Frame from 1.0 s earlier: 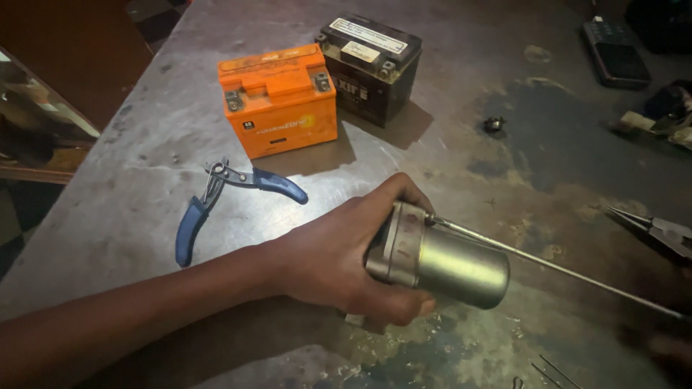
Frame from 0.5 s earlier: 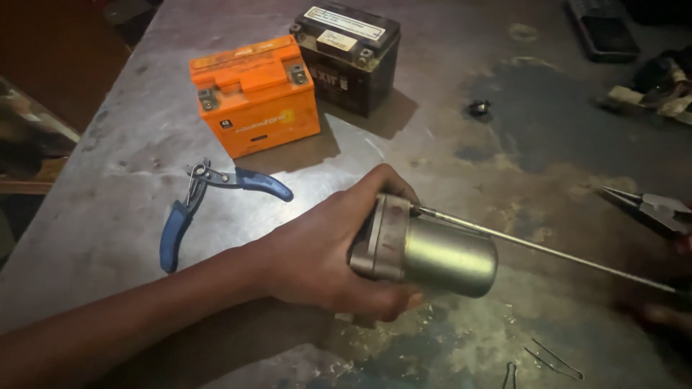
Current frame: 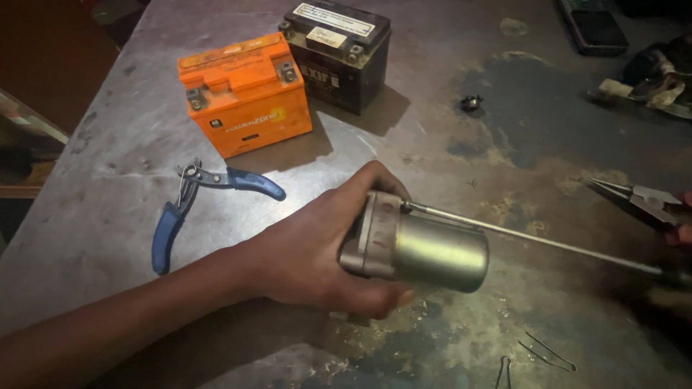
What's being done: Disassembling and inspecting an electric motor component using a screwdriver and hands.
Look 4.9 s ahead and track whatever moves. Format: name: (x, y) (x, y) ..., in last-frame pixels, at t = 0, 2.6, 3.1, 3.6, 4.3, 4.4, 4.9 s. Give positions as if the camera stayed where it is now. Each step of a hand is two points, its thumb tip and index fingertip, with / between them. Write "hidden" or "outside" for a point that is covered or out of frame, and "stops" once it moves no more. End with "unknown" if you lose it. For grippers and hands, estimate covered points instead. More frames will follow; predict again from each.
long screwdriver with amber handle: (598, 255) (588, 257) (587, 257) (586, 257) (588, 262) stops
left hand: (397, 304)/(404, 212) (393, 302)/(403, 207) (388, 303)/(399, 208) (389, 303)/(397, 208) (383, 303)/(396, 210) stops
right hand: (639, 285)/(667, 226) (627, 293)/(642, 254) unknown

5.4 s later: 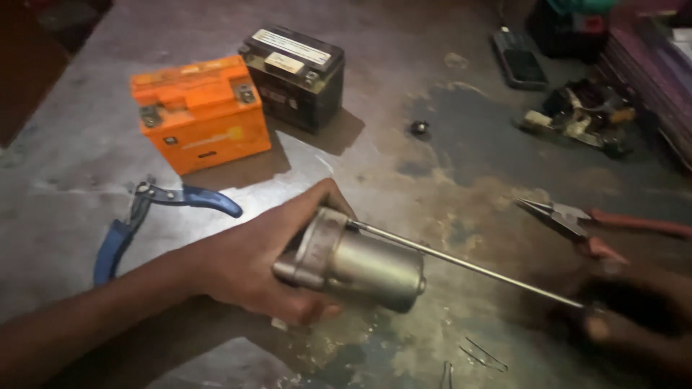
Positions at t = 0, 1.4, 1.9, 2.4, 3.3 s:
left hand: (325, 313)/(349, 234) (329, 309)/(355, 232) (341, 313)/(356, 233) (333, 304)/(353, 231) (333, 305)/(355, 235)

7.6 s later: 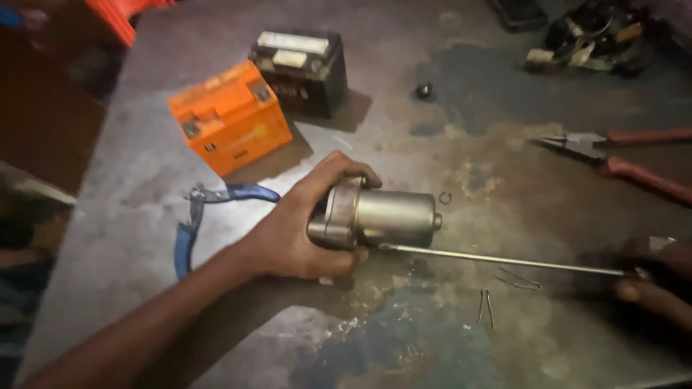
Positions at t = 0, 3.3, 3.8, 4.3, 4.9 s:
left hand: (353, 260)/(372, 188) (358, 250)/(385, 182) (351, 254)/(379, 190) (357, 255)/(383, 193) (358, 254)/(387, 194)

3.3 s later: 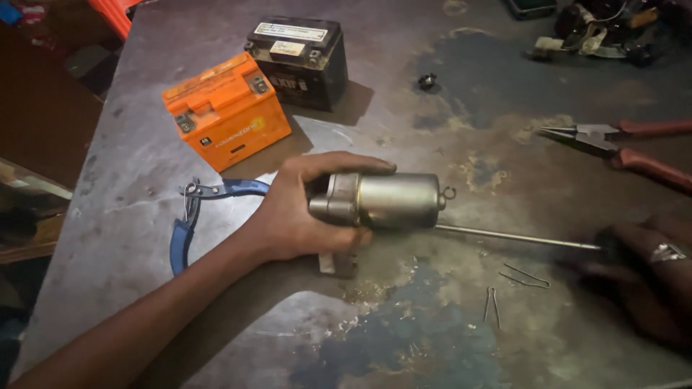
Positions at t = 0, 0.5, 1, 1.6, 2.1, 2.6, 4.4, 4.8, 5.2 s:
silver cylindrical starter motor: (377, 201) (370, 209) (373, 210) (377, 208) (377, 210) (375, 204) (418, 205) (411, 196) (401, 203)
long screwdriver with amber handle: (546, 241) hidden hidden (536, 234) (525, 230) (485, 212) (563, 207) stops
left hand: (356, 238)/(385, 172) (349, 242)/(380, 180) (355, 243)/(383, 182) (356, 242)/(387, 184) (359, 245)/(389, 180) (362, 244)/(387, 174) (419, 258)/(410, 171) (416, 249)/(404, 164) (404, 259)/(394, 164)

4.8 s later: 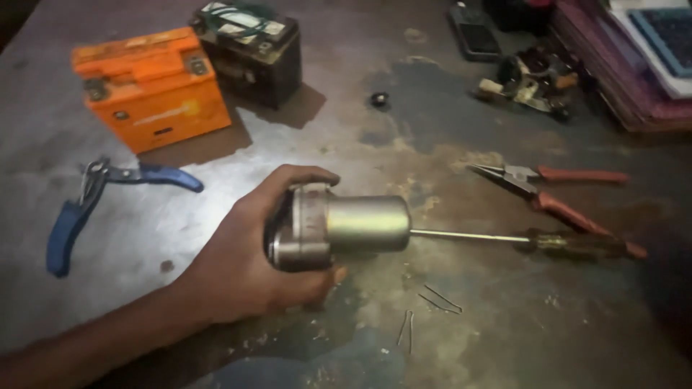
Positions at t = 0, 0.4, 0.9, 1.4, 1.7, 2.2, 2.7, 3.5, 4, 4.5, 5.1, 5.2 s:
silver cylindrical starter motor: (338, 225) (327, 231) (323, 247) (322, 245) (321, 244) (323, 242) (335, 240) (325, 245) (336, 249) stops
long screwdriver with amber handle: (495, 238) (495, 238) (495, 238) (495, 238) (495, 238) (495, 238) (495, 238) (495, 238) (495, 238) (451, 219) (392, 194) (393, 191)
small yellowish sandpaper scrap: hidden hidden (382, 259) (377, 257) (375, 256) (371, 255) (379, 259) (390, 266) hidden hidden (394, 222) (394, 222)
left hand: (334, 283)/(337, 189) (320, 294)/(326, 189) (304, 302)/(327, 219) unknown
right hand: (601, 257)/(589, 214) (462, 234)/(426, 193) (407, 289)/(395, 264) unknown

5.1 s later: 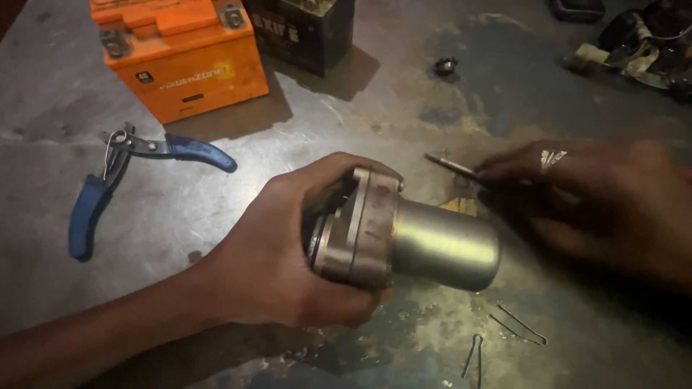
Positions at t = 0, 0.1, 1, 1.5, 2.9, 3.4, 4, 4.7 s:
silver cylindrical starter motor: (403, 238) (405, 238) (406, 239) (405, 239) (405, 238) (403, 243) (433, 261) (421, 248)
long screwdriver with amber handle: (465, 172) (469, 169) (508, 183) stops
small yellowish sandpaper scrap: (458, 206) (458, 206) (458, 206) (511, 216) (480, 235) (484, 241) (490, 239) (476, 230)
left hand: (370, 307)/(396, 203) (374, 308)/(398, 195) (375, 309)/(400, 192) (372, 309)/(398, 193) (377, 310)/(399, 195) (383, 318)/(399, 182) (427, 316)/(446, 223) (431, 333)/(407, 232)
right hand: (498, 203)/(483, 182) (501, 201)/(484, 178) (504, 231)/(492, 207) (531, 231)/(512, 221) (538, 271)/(495, 231) (499, 252)/(482, 229) (499, 249)/(478, 222) (485, 244)/(471, 220)

